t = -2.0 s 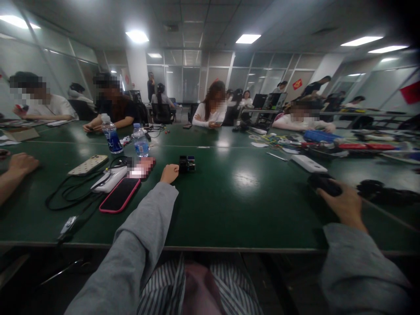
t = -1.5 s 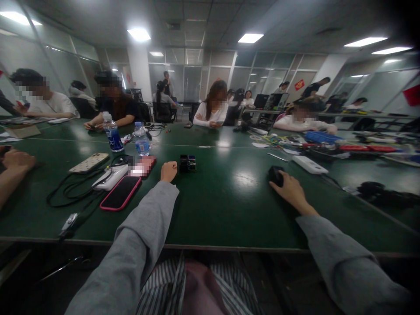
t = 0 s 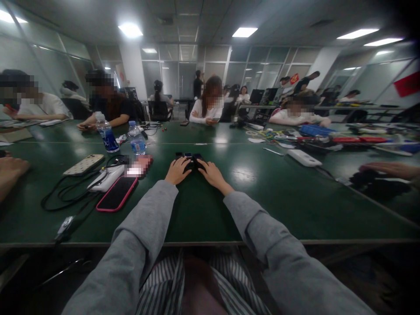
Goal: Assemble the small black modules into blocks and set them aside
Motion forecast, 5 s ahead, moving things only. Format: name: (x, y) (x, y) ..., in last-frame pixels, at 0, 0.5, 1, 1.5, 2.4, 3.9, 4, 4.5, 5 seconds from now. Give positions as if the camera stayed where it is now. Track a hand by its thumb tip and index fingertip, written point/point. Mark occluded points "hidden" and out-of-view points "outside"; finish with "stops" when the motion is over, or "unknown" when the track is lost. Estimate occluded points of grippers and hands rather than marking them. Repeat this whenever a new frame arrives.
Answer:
small black module: (179, 157) (181, 157) (181, 157) (182, 162) (182, 162) (185, 162) stops
small black module with blue top: (188, 159) (189, 160) (190, 160) (190, 161) (190, 161) (194, 162) (195, 162) (198, 165) (275, 179)
small black module: (198, 161) (198, 161) (200, 161) (200, 161) (205, 158) stops
left hand: (190, 170)/(191, 160) (189, 168)/(191, 163) (189, 167)/(191, 163) (170, 163)/(172, 153) (174, 168)/(178, 163) stops
right hand: (200, 169)/(199, 160) (201, 168)/(200, 159) (201, 168)/(202, 159) (202, 168)/(201, 157) (204, 167)/(204, 158) (194, 171)/(194, 164) (195, 168)/(197, 164) (200, 172)/(199, 161) (277, 185)/(276, 173)

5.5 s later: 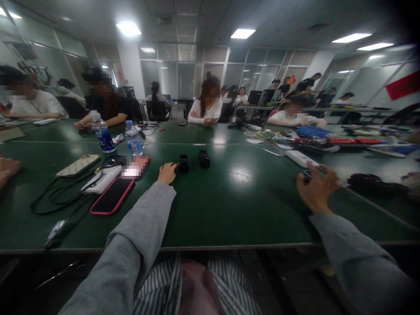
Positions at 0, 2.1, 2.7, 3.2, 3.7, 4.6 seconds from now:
small black module: (184, 164) hidden hidden (315, 180) (292, 173) (213, 156)

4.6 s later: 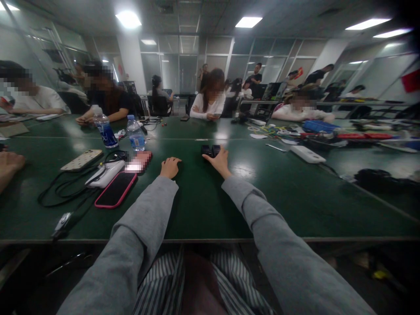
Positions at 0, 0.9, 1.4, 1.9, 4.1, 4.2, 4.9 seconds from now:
small black module: (215, 151) (194, 160) (197, 159) (197, 162) stops
small black module: (206, 151) (185, 161) stops
left hand: (175, 165)/(182, 161) (174, 148)/(178, 148) (181, 149)/(185, 152) (178, 148)/(187, 151) (189, 172)/(186, 152) stops
right hand: (204, 155)/(222, 145) (193, 168)/(194, 152) (198, 162)/(202, 149) (205, 150)/(195, 153) unknown

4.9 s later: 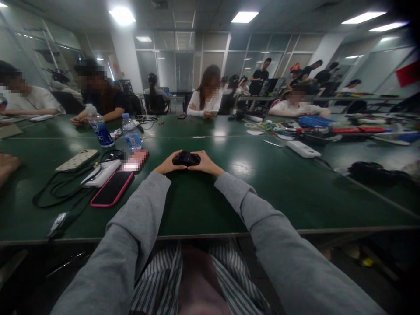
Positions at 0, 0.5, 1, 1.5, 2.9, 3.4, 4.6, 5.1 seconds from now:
left hand: (185, 168)/(183, 150) (186, 166)/(182, 150) (185, 168)/(181, 150) (183, 156)/(181, 152) (181, 166)/(180, 152) (182, 169)/(182, 151) (181, 161)/(177, 149) (179, 164)/(177, 153)
right hand: (189, 169)/(191, 154) (189, 167)/(191, 154) (187, 169)/(191, 153) (186, 168)/(184, 155) (185, 171)/(183, 154) (185, 169)/(184, 155) (187, 170)/(184, 158) (189, 160)/(187, 155)

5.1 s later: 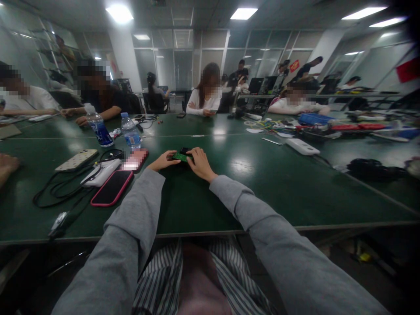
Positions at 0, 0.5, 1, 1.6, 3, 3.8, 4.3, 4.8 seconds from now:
small black module: (187, 153) (187, 153) (188, 154) (188, 154) (190, 154) (192, 153) stops
right hand: (188, 159)/(187, 154) (192, 159)/(188, 158) (189, 161)/(184, 161) (191, 159)/(187, 163) (192, 157)/(192, 147) (198, 154)/(198, 149) (195, 156)/(202, 147) (197, 156)/(200, 151)

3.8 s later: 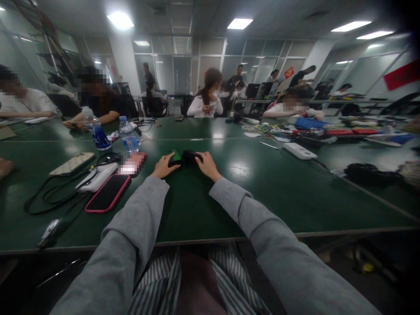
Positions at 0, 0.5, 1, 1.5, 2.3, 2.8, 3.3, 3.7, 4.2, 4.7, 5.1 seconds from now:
right hand: (197, 158)/(197, 153) (193, 161)/(201, 152) (196, 160)/(199, 155) (200, 156)/(201, 153) (194, 164)/(195, 156) (195, 167)/(195, 154) (189, 169)/(192, 155) stops

